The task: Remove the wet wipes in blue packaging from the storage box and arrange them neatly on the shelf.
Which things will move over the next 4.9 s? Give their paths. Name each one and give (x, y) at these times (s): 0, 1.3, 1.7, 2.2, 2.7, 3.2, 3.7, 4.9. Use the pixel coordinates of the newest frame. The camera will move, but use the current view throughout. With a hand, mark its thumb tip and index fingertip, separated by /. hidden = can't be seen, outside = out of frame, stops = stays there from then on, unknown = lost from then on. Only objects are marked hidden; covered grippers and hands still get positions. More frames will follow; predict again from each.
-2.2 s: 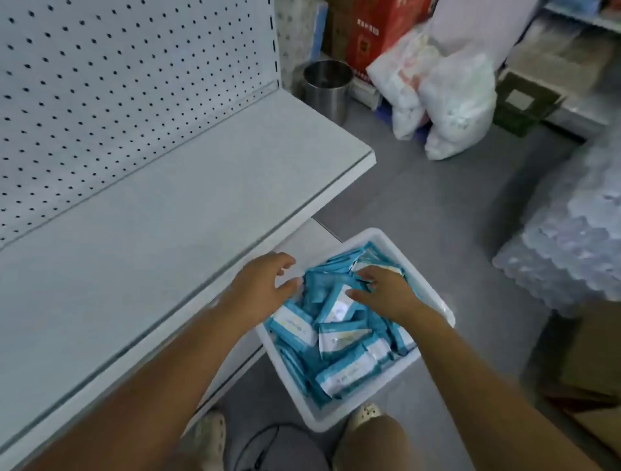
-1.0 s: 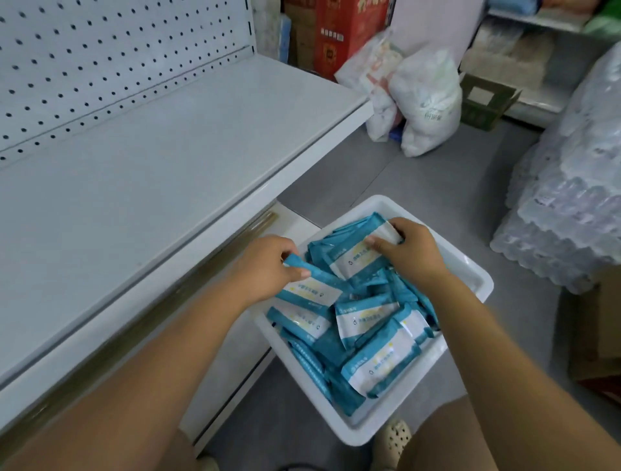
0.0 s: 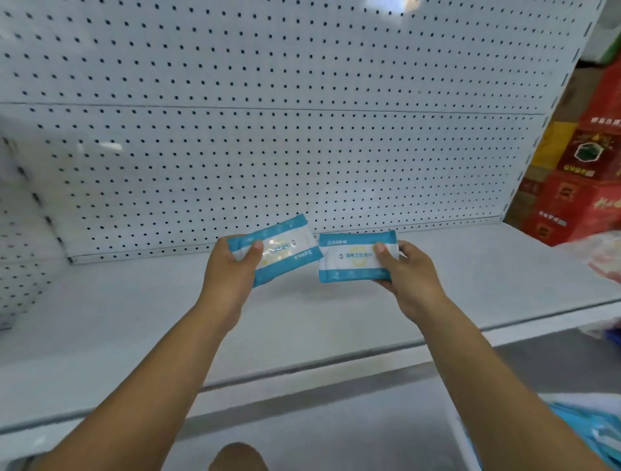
blue and white wet wipe pack: (278, 249) (152, 226) (122, 244) (122, 244) (95, 243) (102, 250) (106, 249) (107, 246)
blue and white wet wipe pack: (358, 256) (202, 245) (202, 245) (195, 254) (164, 248) (158, 242) (162, 241) (167, 243)
left hand: (257, 240)/(251, 239) (143, 232)/(142, 231) (148, 240)/(139, 236) (133, 245)/(101, 243) (97, 248)/(71, 251) (103, 254)/(71, 260) (103, 254)/(69, 258) (278, 264)/(265, 236)
right hand: (378, 245)/(379, 246) (219, 234)/(223, 235) (219, 236)/(224, 237) (213, 243)/(219, 241) (181, 246)/(192, 239) (176, 241)/(189, 228) (179, 245)/(193, 228) (325, 263)/(340, 228)

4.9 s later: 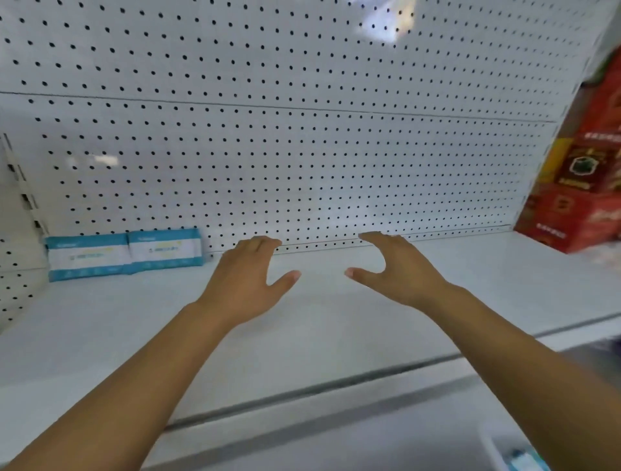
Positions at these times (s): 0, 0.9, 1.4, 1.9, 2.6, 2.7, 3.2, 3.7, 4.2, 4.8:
blue and white wet wipe pack: hidden outside outside outside outside outside (615, 428) (409, 300) (238, 273) (86, 268)
blue and white wet wipe pack: hidden outside outside outside outside outside outside (478, 325) (326, 286) (200, 262)
left hand: (296, 269)/(279, 239) outside outside outside outside outside (592, 429)/(583, 415) (393, 300)/(379, 294) (225, 276)/(214, 273) (68, 273)/(60, 266)
right hand: (348, 267)/(360, 231) outside outside outside outside outside outside (481, 294)/(464, 312) (355, 261)/(342, 275) (235, 240)/(225, 253)

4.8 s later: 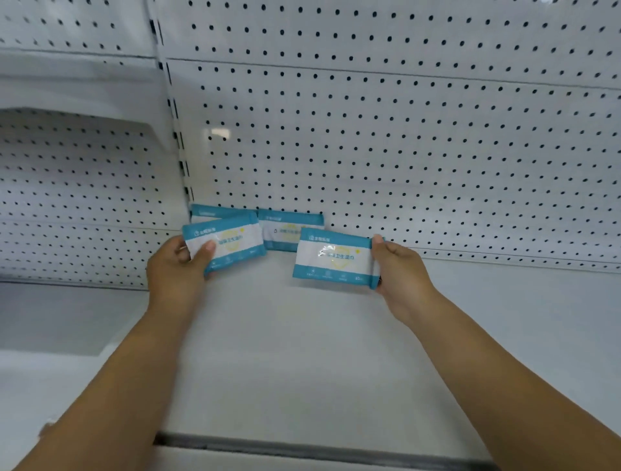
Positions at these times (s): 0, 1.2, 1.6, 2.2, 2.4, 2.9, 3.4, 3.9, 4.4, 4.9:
blue and white wet wipe pack: (225, 242) (213, 243) (211, 234) (228, 230) (227, 231) (226, 230) (220, 226) stops
blue and white wet wipe pack: (337, 258) (288, 238) (289, 236) stops
left hand: (212, 244)/(205, 236) (191, 240)/(191, 239) (188, 227)/(188, 225) (230, 236)/(200, 224) (229, 238)/(193, 225) (228, 236)/(188, 222) (283, 228)/(268, 205) (546, 350)/(517, 298) outside outside
right hand: (371, 237)/(358, 250) (300, 232)/(331, 209) (306, 243)/(325, 233) (315, 231)/(324, 238) (309, 237)/(322, 235) (304, 246)/(322, 239) (357, 248)/(373, 219) outside outside outside

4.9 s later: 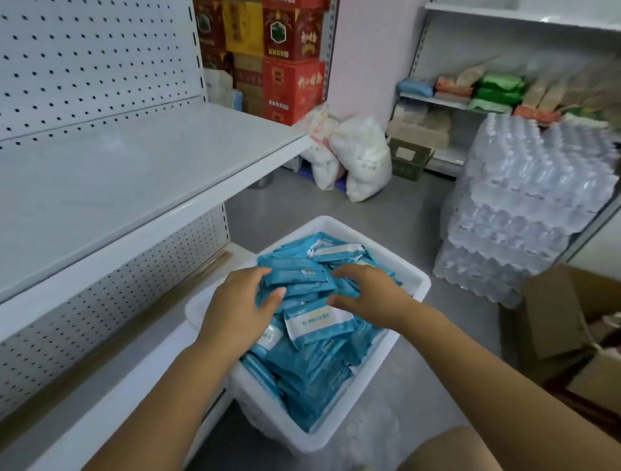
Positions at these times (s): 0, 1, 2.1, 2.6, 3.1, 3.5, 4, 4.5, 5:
blue and white wet wipe pack: hidden hidden (256, 281) (220, 264) (19, 217) outside outside outside outside
blue and white wet wipe pack: (318, 321) (320, 275) (295, 270) (245, 254) outside outside outside hidden hidden
left hand: (283, 287)/(274, 269) (274, 267)/(269, 281) (252, 243)/(251, 250) (188, 240)/(186, 231) outside outside unknown
right hand: (327, 298)/(332, 271) (317, 274)/(328, 269) (292, 268)/(307, 263) (246, 250)/(260, 251) (31, 177)/(36, 181) outside outside unknown

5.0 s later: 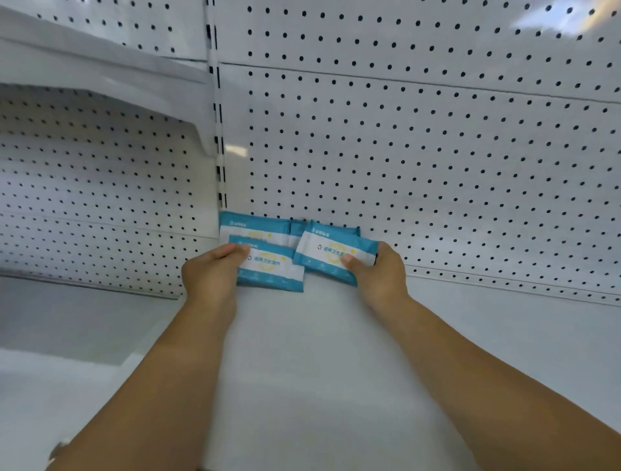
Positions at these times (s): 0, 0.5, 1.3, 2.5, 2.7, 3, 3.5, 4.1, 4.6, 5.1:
blue and white wet wipe pack: (268, 263) (250, 252) (253, 245) stops
blue and white wet wipe pack: (336, 253) (326, 254) (325, 255) (325, 251) (324, 251) (316, 249) stops
left hand: (252, 248)/(242, 247) (233, 239)/(213, 231) (246, 248)/(215, 213) (245, 247)/(212, 227) (246, 242)/(210, 220) (316, 252)/(292, 223) outside unknown
right hand: (346, 253)/(359, 249) (333, 256)/(355, 252) (327, 266)/(353, 253) (332, 263)/(363, 253) (337, 267)/(368, 248) (401, 295)/(425, 261) outside unknown

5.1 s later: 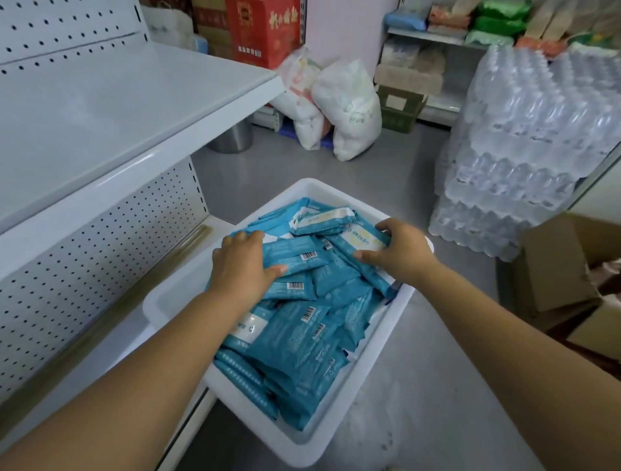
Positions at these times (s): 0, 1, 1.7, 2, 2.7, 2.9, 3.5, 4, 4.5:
blue and white wet wipe pack: (294, 255) (283, 253) outside outside hidden hidden hidden hidden hidden
blue and white wet wipe pack: (359, 240) (374, 224) outside hidden hidden hidden hidden hidden hidden
left hand: (288, 265)/(265, 241) (279, 262)/(268, 251) outside outside unknown
right hand: (352, 252)/(377, 230) (378, 212)/(390, 224) outside outside unknown

